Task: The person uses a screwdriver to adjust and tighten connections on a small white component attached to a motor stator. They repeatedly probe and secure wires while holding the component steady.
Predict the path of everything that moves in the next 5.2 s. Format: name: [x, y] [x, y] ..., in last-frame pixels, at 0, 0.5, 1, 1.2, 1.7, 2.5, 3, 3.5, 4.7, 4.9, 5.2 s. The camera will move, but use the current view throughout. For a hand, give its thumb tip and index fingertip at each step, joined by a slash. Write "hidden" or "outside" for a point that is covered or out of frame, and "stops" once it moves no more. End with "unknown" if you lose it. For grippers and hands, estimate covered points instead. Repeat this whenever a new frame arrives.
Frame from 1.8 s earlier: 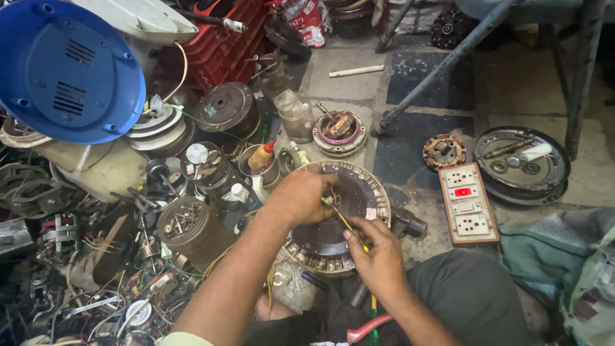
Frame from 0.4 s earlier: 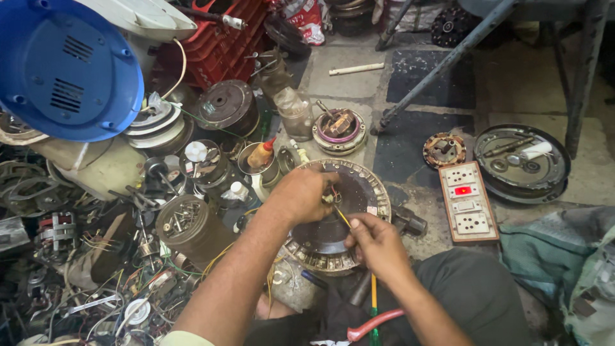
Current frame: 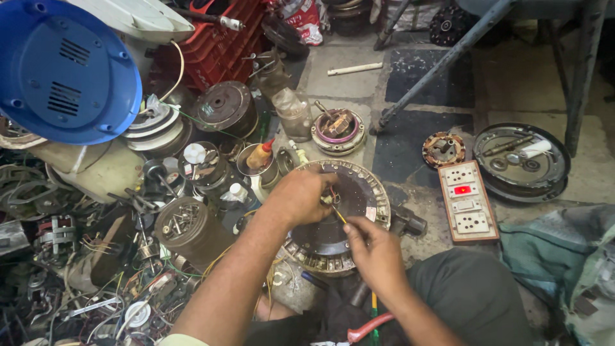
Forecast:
small yellow screwdriver: [349, 228] [349, 227] [349, 226] [349, 223] [349, 225] [348, 222] [350, 228] [363, 207] [348, 197] [344, 196] [340, 200]
round fan motor with white connector: [335, 216] [335, 216] [335, 216] [334, 215] [335, 215] [335, 215] [335, 216] [335, 217] [326, 220] [325, 220] [320, 222]
left hand: [325, 211]/[335, 183] [326, 210]/[334, 183] [328, 212]/[334, 182] [327, 213]/[334, 184] [326, 210]/[334, 182] [327, 210]/[334, 181] [329, 212]/[333, 181] [327, 214]/[335, 185] [308, 218]/[298, 199] [319, 218]/[310, 210] [319, 213]/[313, 202]
right hand: [348, 227]/[348, 221] [341, 231]/[343, 224] [350, 225]/[345, 226] [350, 221]/[349, 220] [342, 229]/[350, 225] [347, 226]/[348, 223] [344, 232]/[348, 224] [357, 214]/[361, 206] [331, 202]/[332, 193] stops

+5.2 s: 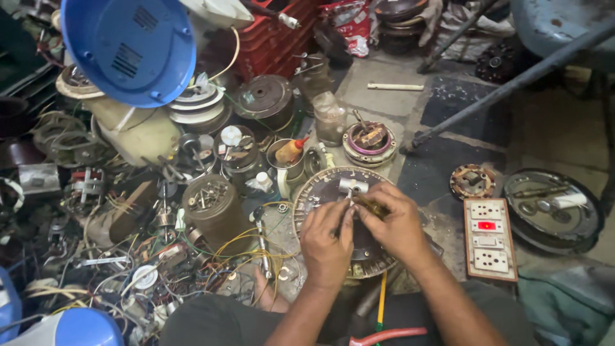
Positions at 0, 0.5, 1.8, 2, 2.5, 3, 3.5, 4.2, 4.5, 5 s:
small yellow screwdriver: [370, 205] [369, 207] [382, 214] [383, 212] [380, 211] [386, 219] [370, 232] [375, 237] [373, 234] [374, 230]
left hand: [350, 213]/[346, 201] [346, 212]/[344, 202] [353, 219]/[339, 217] [345, 213]/[334, 186] [346, 214]/[343, 194] [347, 214]/[339, 191] [354, 210]/[345, 177] stops
right hand: [360, 209]/[362, 198] [357, 213]/[358, 202] [363, 216]/[362, 210] [364, 212]/[366, 210] [362, 212]/[363, 210] [379, 227]/[383, 205] [369, 243]/[369, 225] [371, 240]/[372, 223] [374, 234]/[373, 223] [375, 233]/[377, 220]

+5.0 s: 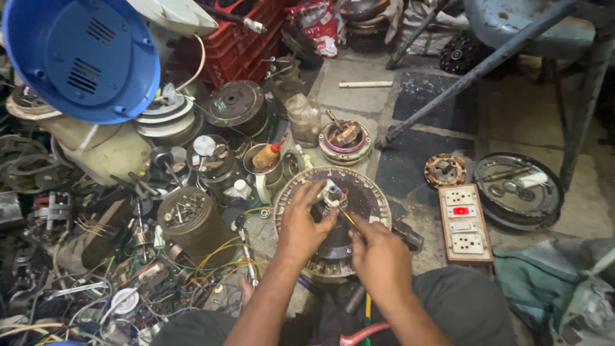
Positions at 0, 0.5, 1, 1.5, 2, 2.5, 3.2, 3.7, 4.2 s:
small yellow screwdriver: [356, 228] [360, 231] [357, 229] [362, 208] [363, 206] [360, 206] [352, 205] stops
left hand: [336, 212]/[324, 179] [335, 212]/[323, 180] [336, 212]/[323, 180] [333, 216]/[330, 179] [331, 215]/[331, 179] [329, 216]/[332, 180] [330, 217]/[334, 182] [329, 216]/[336, 181] [327, 215]/[338, 179]
right hand: [357, 231]/[358, 217] [360, 227]/[357, 221] [356, 233]/[356, 224] [353, 210]/[351, 196] [349, 207]/[348, 200] [346, 207]/[348, 199] [344, 210]/[346, 203] [343, 209]/[345, 203] [339, 209]/[340, 202]

